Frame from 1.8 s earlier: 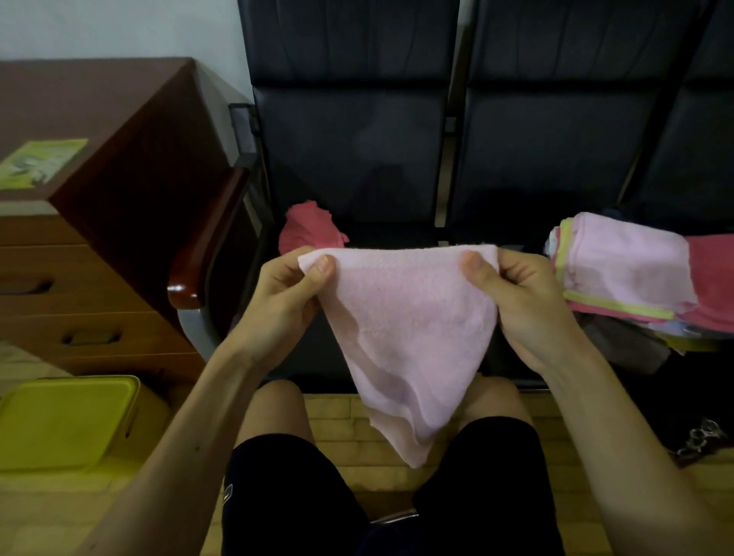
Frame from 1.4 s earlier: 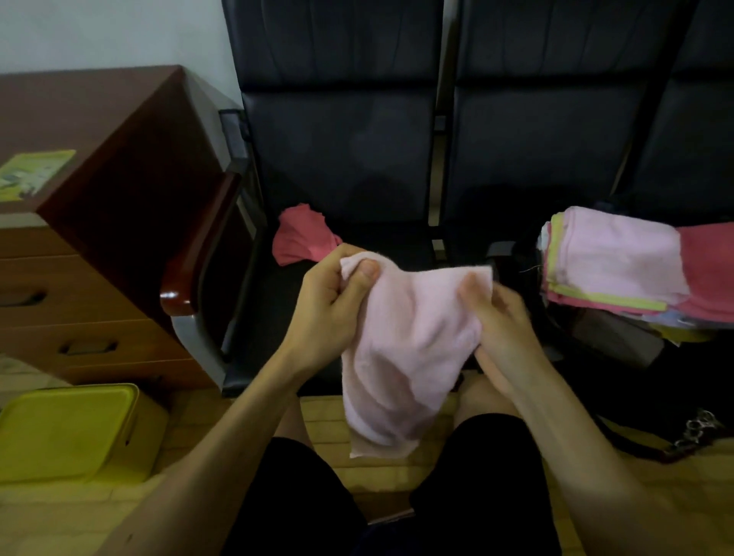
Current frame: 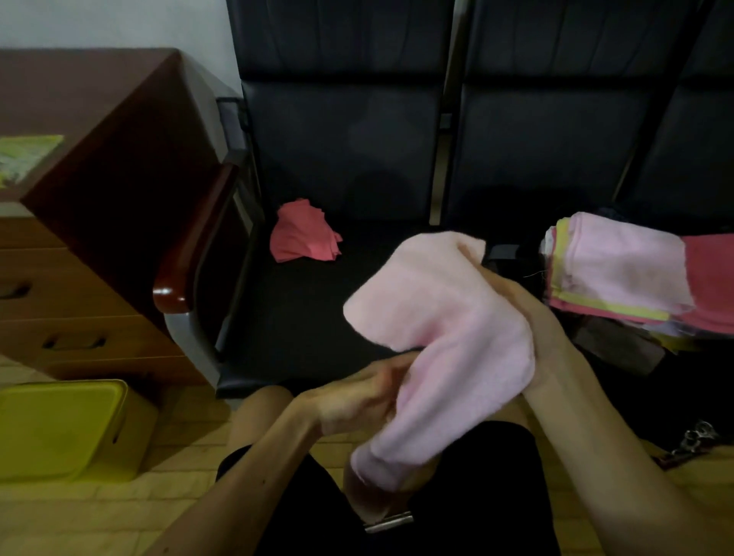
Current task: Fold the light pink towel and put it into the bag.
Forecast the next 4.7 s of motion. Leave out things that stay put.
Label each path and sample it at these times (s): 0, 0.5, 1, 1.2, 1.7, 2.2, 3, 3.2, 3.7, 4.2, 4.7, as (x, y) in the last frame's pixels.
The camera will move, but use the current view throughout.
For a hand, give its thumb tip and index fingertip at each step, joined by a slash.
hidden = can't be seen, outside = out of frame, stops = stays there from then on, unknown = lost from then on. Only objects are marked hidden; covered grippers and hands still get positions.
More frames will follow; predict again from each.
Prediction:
light pink towel: hidden (453, 340) (416, 388) (387, 391) (426, 361) (405, 356) (380, 297) (378, 301) (401, 318) (407, 315) (404, 340)

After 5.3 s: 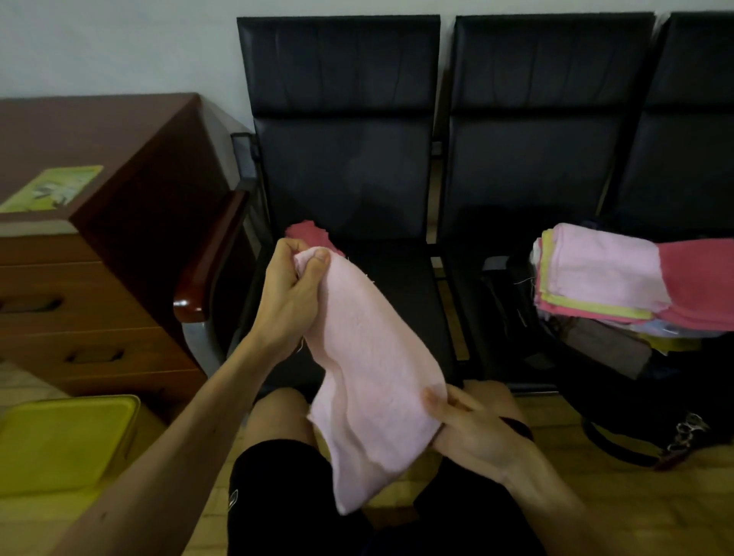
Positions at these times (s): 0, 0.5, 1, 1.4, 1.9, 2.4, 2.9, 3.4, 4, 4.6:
light pink towel: (369, 378) (404, 419) (398, 398) (399, 352) (387, 288) (379, 292) (400, 301) (472, 292) (631, 317) outside
left hand: (323, 252)/(316, 257) (358, 319)/(397, 324) (377, 356)/(390, 368) (368, 321)/(359, 324) (353, 267)/(344, 224) (335, 251)/(332, 214) (353, 263)/(353, 252) (416, 243)/(422, 237) (558, 238)/(566, 258) (690, 252)/(673, 250)
right hand: (417, 396)/(395, 387) (452, 343)/(423, 345) (422, 371)/(431, 340) (438, 325)/(444, 302) (406, 243)/(416, 229) (411, 267)/(407, 250) (436, 272)/(450, 284) (492, 268)/(485, 256) (645, 297)/(619, 287) outside

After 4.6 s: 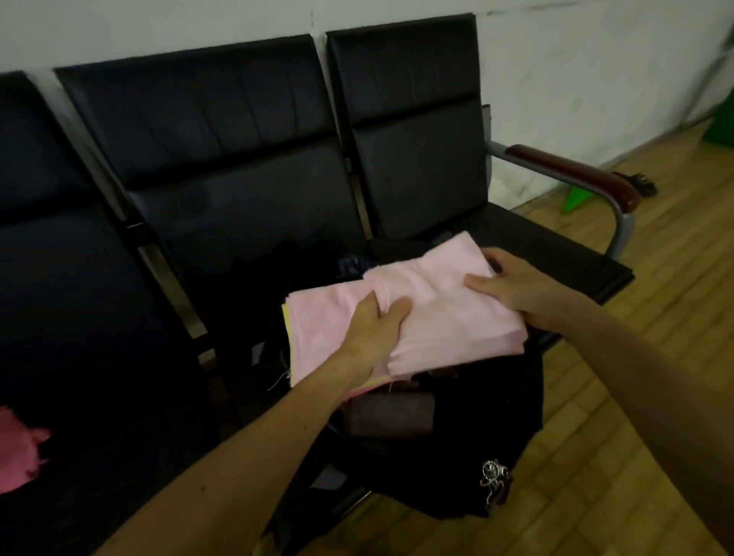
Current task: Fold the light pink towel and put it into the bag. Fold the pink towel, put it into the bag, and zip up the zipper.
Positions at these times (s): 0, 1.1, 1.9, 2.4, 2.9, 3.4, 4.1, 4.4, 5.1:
light pink towel: (447, 307) (440, 283) stops
bright pink towel: (18, 449) (18, 449) outside outside outside hidden outside outside outside
left hand: (404, 299)/(397, 293) (87, 417)/(84, 414) (23, 468)/(32, 475) outside unknown
right hand: (459, 274)/(468, 253) (143, 428)/(149, 400) (39, 472)/(41, 463) outside unknown

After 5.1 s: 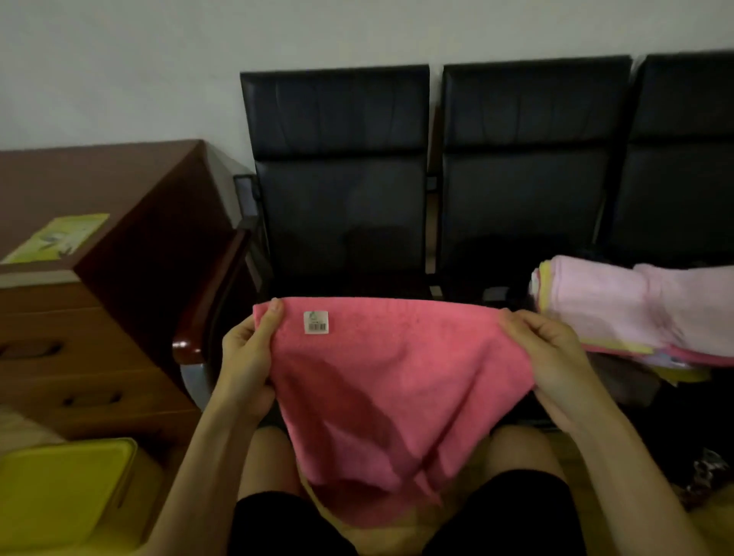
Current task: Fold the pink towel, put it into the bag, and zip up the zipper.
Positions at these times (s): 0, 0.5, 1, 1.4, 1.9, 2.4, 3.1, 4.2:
bright pink towel: (390, 390) (385, 388) (375, 382) (371, 414) (384, 401) (409, 367) (420, 377) (403, 376)
left hand: (281, 305)/(298, 315) (336, 341)/(351, 348) (371, 354)/(384, 354) (399, 375)/(404, 357) (382, 351)/(396, 350) (368, 335)/(382, 328) (365, 317)/(379, 330) (323, 324)/(340, 333)
right hand: (495, 312)/(486, 334) (437, 343)/(427, 361) (405, 352)/(391, 363) (402, 355)/(383, 364) (411, 373)/(412, 367) (447, 346)/(447, 327) (465, 318)/(446, 323) (427, 329)/(408, 345)

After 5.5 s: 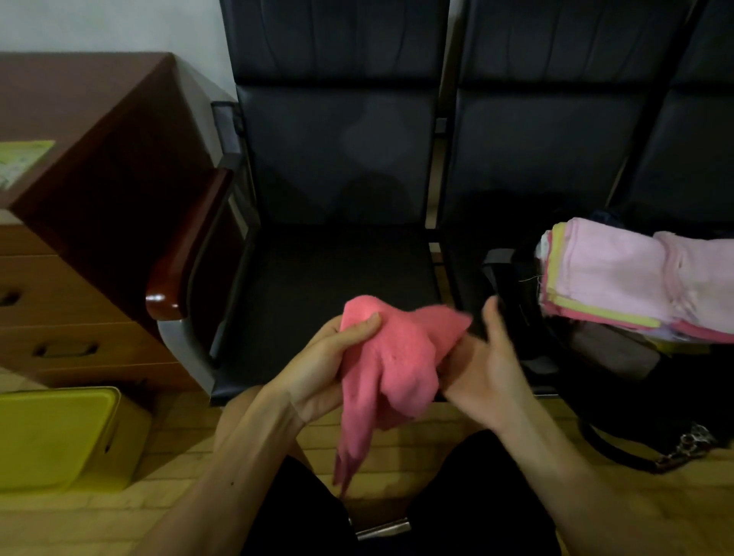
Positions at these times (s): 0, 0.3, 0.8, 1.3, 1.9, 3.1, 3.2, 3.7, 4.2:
bright pink towel: (390, 361) (393, 378) (404, 333) (391, 296) (387, 317) (364, 387) (386, 387) (424, 413) (415, 372)
left hand: (385, 320)/(404, 324) (366, 324)/(376, 317) (362, 274)/(323, 258) (317, 216)/(317, 180) (330, 238)/(336, 229) (332, 212)/(356, 233) (332, 224)/(352, 246) (324, 324)/(400, 345) (368, 328)/(366, 321)
right hand: (478, 294)/(423, 314) (452, 322)/(442, 322) (467, 268)/(469, 266) (438, 227)/(465, 243) (461, 253)/(469, 199) (453, 429)/(406, 369) (470, 446)/(416, 361) (454, 344)/(435, 333) (469, 349)/(479, 303)

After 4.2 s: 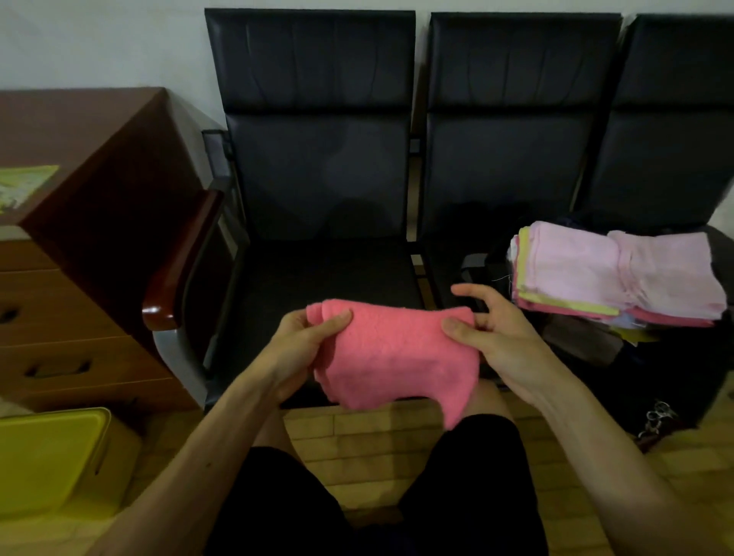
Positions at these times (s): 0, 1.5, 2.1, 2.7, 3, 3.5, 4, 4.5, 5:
bright pink towel: (396, 355) (563, 338) (573, 266) (581, 268) stops
black bag: (619, 367) (619, 367) (619, 367) (619, 367) (619, 367) (640, 349) (625, 362) (617, 352) (633, 318)
left hand: (352, 316)/(350, 312) (519, 307)/(509, 296) (549, 230)/(543, 226) (614, 193)/(601, 195) (630, 222)/(621, 230) (658, 226)/(664, 233) (716, 200)/(722, 208) (709, 198)/(700, 213) (669, 175)/(661, 188)
right hand: (440, 325)/(448, 289) (629, 315)/(616, 314) (612, 224)/(610, 235) (713, 247)/(714, 247) (711, 246)/outside (654, 249)/(672, 243) (695, 249)/(711, 253) outside outside

